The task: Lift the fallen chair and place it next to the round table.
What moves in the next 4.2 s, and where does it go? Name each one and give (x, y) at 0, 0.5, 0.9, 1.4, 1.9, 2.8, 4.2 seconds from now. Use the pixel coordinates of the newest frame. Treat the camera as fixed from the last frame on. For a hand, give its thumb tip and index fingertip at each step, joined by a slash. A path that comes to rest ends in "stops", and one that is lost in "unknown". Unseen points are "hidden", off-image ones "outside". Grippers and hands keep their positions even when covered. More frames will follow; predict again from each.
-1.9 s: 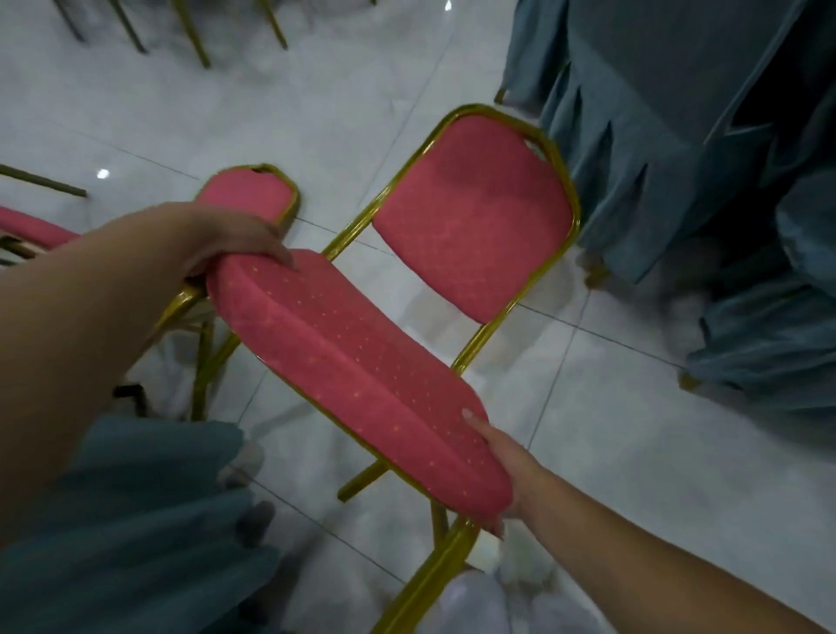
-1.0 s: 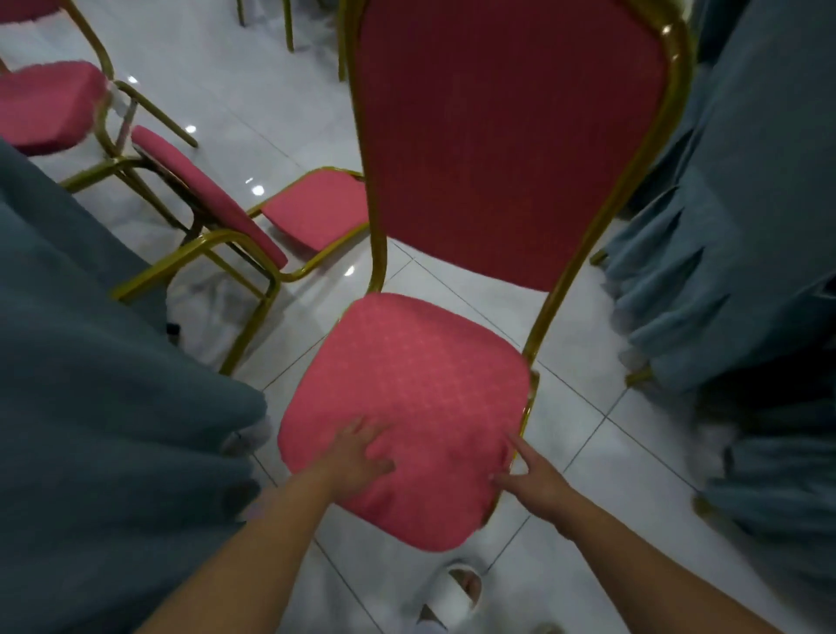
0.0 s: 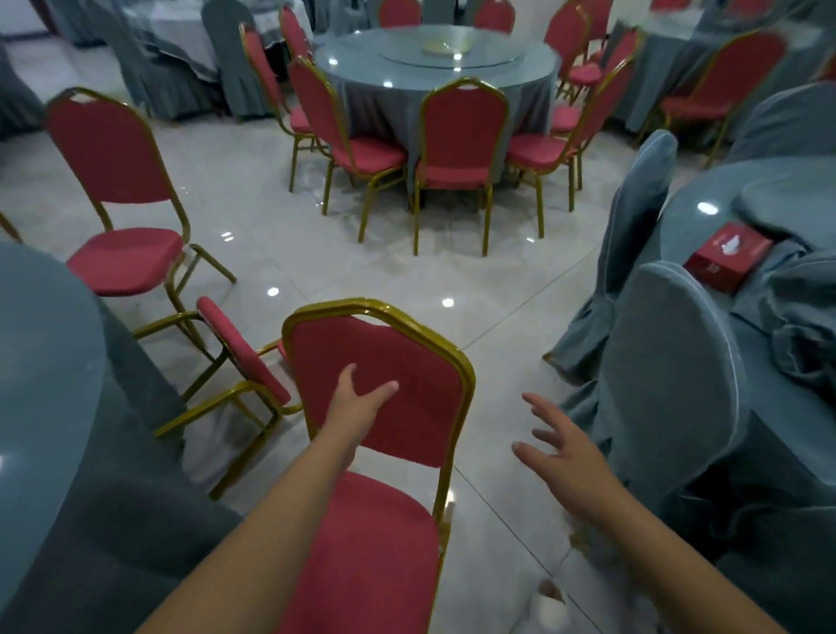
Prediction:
red chair with gold frame: (372, 484) (362, 478) (355, 469) (354, 409) stops
red chair with gold frame: (242, 359) (242, 359) (242, 359) (242, 359) (242, 359) (242, 359) (331, 391)
left hand: (395, 381)/(355, 362) (418, 311)/(359, 316) (413, 295)/(345, 311) (339, 257)/(314, 251) (326, 236)/(311, 233) (271, 279)/(274, 279) (366, 359)/(370, 359)
right hand: (509, 440)/(522, 390) (515, 316)/(508, 291) (442, 250)/(430, 238) (383, 229)/(372, 228) (348, 199)/(345, 204) (322, 208)/(324, 212) (367, 332)/(371, 330)

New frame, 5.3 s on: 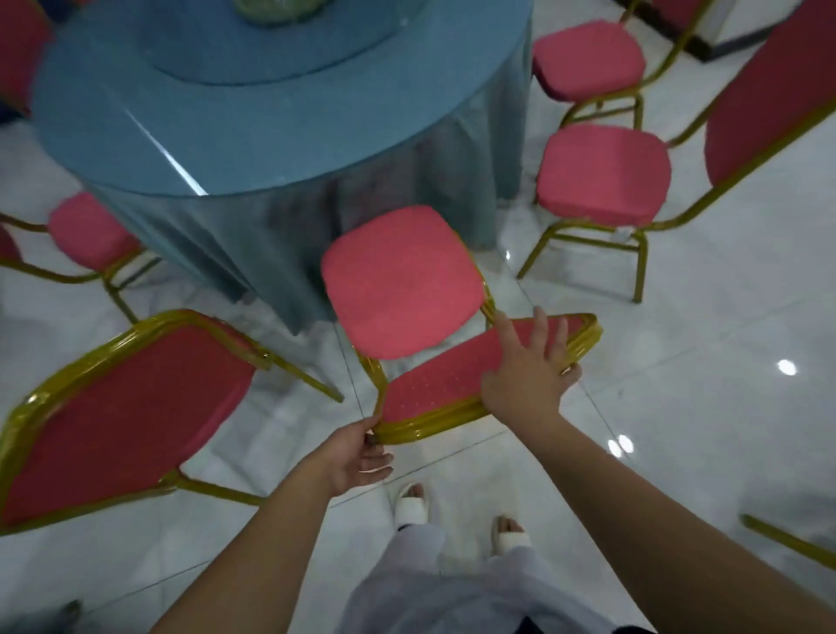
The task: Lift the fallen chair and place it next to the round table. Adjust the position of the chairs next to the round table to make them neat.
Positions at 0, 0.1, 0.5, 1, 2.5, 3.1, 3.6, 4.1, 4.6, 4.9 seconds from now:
red chair with gold frame: (144, 412) (144, 412) (144, 412) (144, 412) (151, 326) (186, 321) (166, 324) (166, 310) stops
red chair with gold frame: (425, 320) (427, 327) (424, 321) (412, 306) (396, 315) stops
red chair with gold frame: (85, 235) (85, 235) (85, 235) (85, 235) (85, 235) (85, 235) (85, 235) (85, 235) (45, 210) (20, 200)
left hand: (379, 421)/(384, 441) (375, 426)/(382, 448) (366, 397)/(346, 395) (354, 354)/(335, 350) outside outside outside outside outside outside
right hand: (491, 376)/(495, 311) (484, 366)/(480, 332) (450, 377)/(467, 350) (412, 329)/(429, 305) (85, 331)/(82, 333) (5, 370)/outside outside outside outside outside

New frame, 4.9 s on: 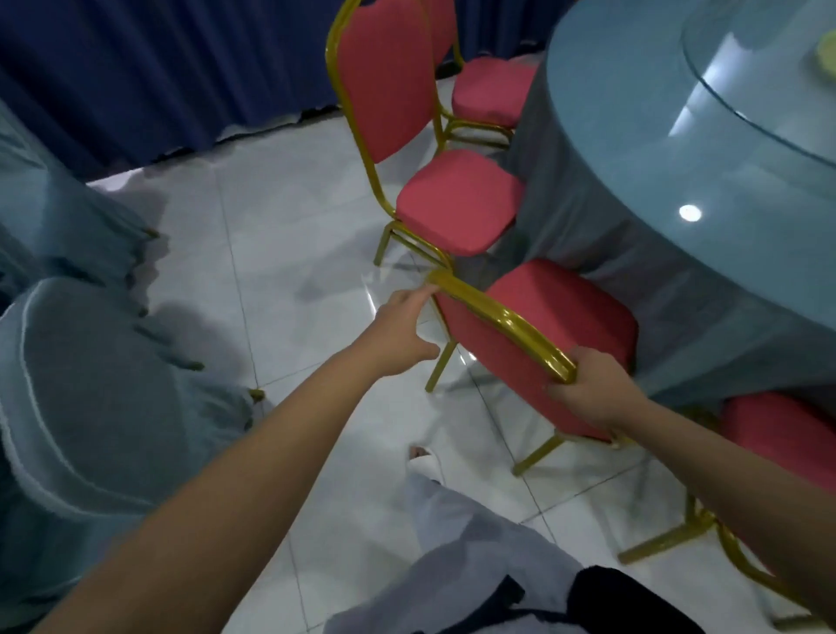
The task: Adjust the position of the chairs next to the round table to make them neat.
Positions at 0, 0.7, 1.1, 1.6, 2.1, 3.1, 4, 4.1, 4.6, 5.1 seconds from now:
red chair with gold frame: (542, 333) (525, 355) (507, 369) (552, 346) (545, 325) stops
red chair with gold frame: (438, 170) (438, 170) (438, 170) (438, 170) (438, 170) (428, 155) (418, 161) (408, 164) (427, 170) (484, 176)
left hand: (439, 350)/(438, 286) (404, 283)/(416, 295) (375, 318)/(385, 327) (454, 272)/(471, 287) (407, 228)/(427, 208) (275, 4)/outside (342, 8)/(349, 10) (325, 13)/(332, 15) (344, 18)/(349, 29) (411, 27)/(423, 32)
right hand: (541, 383)/(565, 390) (471, 406)/(472, 366) (454, 441)/(457, 414) (545, 381)/(546, 368) (487, 199)/(492, 196) (342, 1)/(375, 12) (305, 18)/(329, 16) (291, 38)/(309, 39) (317, 65)/(332, 65) (396, 69)/(403, 68)

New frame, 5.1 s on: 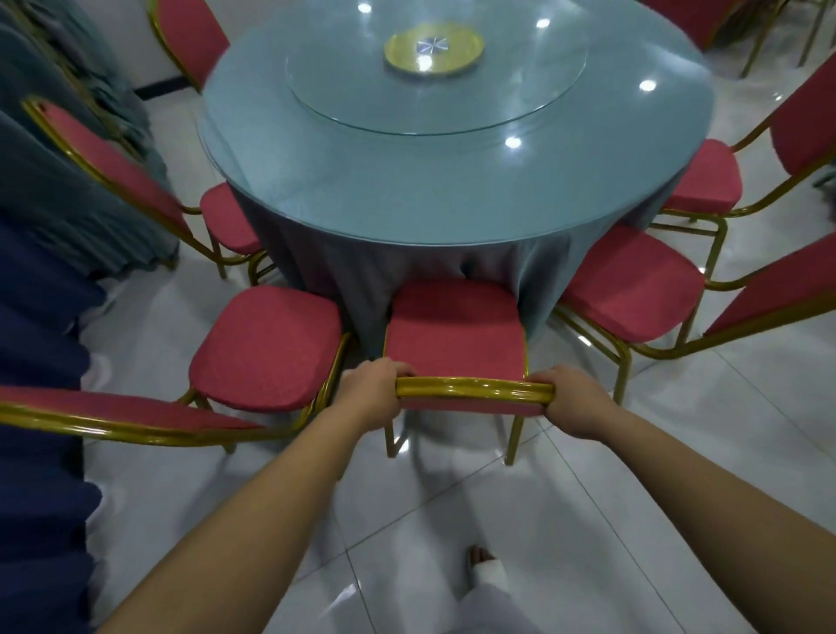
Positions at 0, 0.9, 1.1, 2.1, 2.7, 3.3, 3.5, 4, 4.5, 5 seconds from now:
red chair with gold frame: (457, 350) (402, 342) stops
red chair with gold frame: (248, 366) (228, 358) (236, 357) (259, 294) (242, 277) stops
red chair with gold frame: (202, 212) (202, 212) (202, 212) (202, 212) (202, 212) (177, 177) (183, 179) (146, 173) (160, 167) (188, 177)
left hand: (402, 396)/(421, 373) outside (1, 422)/outside (82, 281)/(98, 266) (46, 211)/(68, 198) (54, 118)/(67, 109) (56, 114)/(54, 116) (14, 103)/(18, 103) (32, 89)/(31, 90) (41, 87)/(58, 88)
right hand: (546, 404)/(523, 397) (59, 469)/(101, 396) (37, 438)/(89, 376) (95, 299)/(150, 286) (9, 207)/(74, 205) (55, 159)/(93, 143) (67, 154)/(75, 153) (2, 139)/(13, 133) (21, 131)/(22, 124) (49, 134)/(52, 129)

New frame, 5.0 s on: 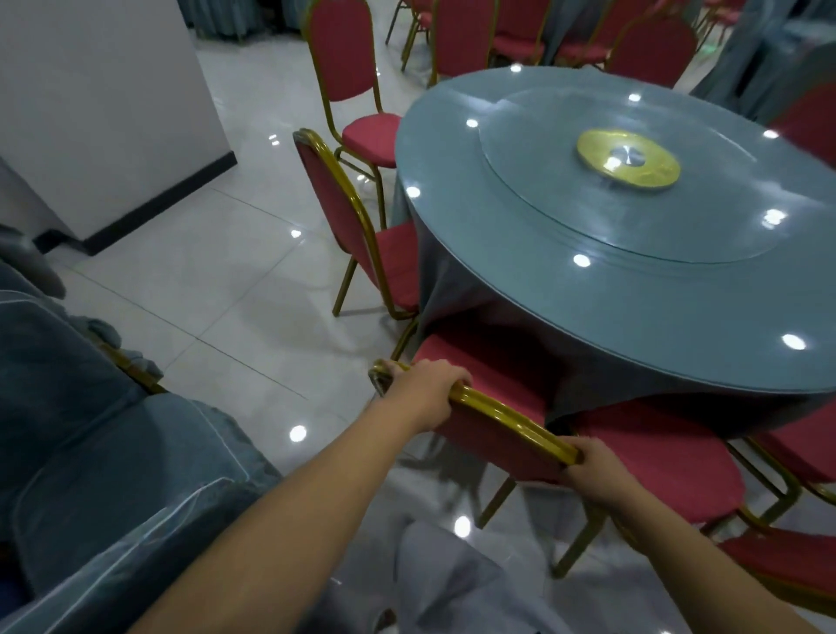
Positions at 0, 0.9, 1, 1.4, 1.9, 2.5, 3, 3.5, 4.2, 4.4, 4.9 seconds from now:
red chair with gold frame: (483, 399) (485, 411) (488, 414) (480, 409) (434, 431) (447, 419) (445, 427) stops
red chair with gold frame: (372, 248) (372, 248) (372, 248) (372, 248) (372, 248) (372, 248) (366, 217) (370, 230) (305, 216) (286, 231) (296, 255)
left hand: (439, 400)/(470, 386) (435, 372)/(495, 375) (432, 373)/(495, 377) (402, 377)/(473, 368) (292, 402)/(370, 409) (304, 363)/(364, 387) (302, 159)/(353, 155) (292, 131)/(307, 142) (205, 92)/(211, 101) (185, 98)/(187, 105) (183, 112)/(190, 126)
right hand: (552, 475)/(540, 461) (601, 440)/(639, 411) (611, 427)/(650, 437) (476, 339)/(489, 364) (350, 402)/(373, 422) (360, 377)/(382, 427) (301, 177)/(340, 176) (313, 160)/(321, 159) (195, 117)/(205, 118) (161, 123)/(173, 125) (157, 146)/(179, 142)

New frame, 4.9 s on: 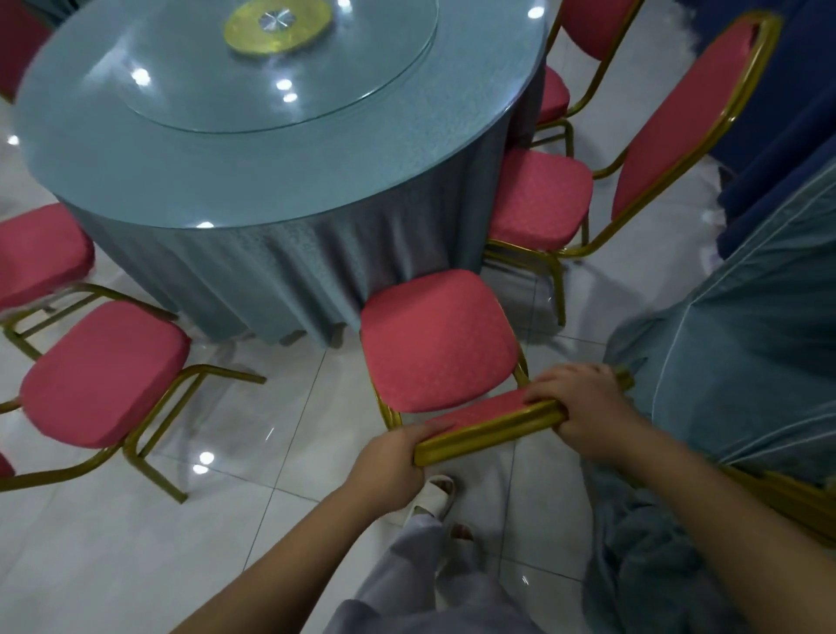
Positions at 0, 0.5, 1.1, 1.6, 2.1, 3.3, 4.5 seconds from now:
red chair with gold frame: (451, 359) (454, 312) (443, 317) stops
red chair with gold frame: (94, 382) (94, 382) (94, 382) (94, 382) (94, 382) (168, 395) (260, 372)
left hand: (421, 458)/(460, 417) (467, 366)/(499, 337) (419, 445)/(401, 369) outside outside outside outside
right hand: (549, 417)/(514, 401) (576, 297)/(552, 287) (405, 440)/(404, 368) outside outside outside (22, 460)/(47, 430)

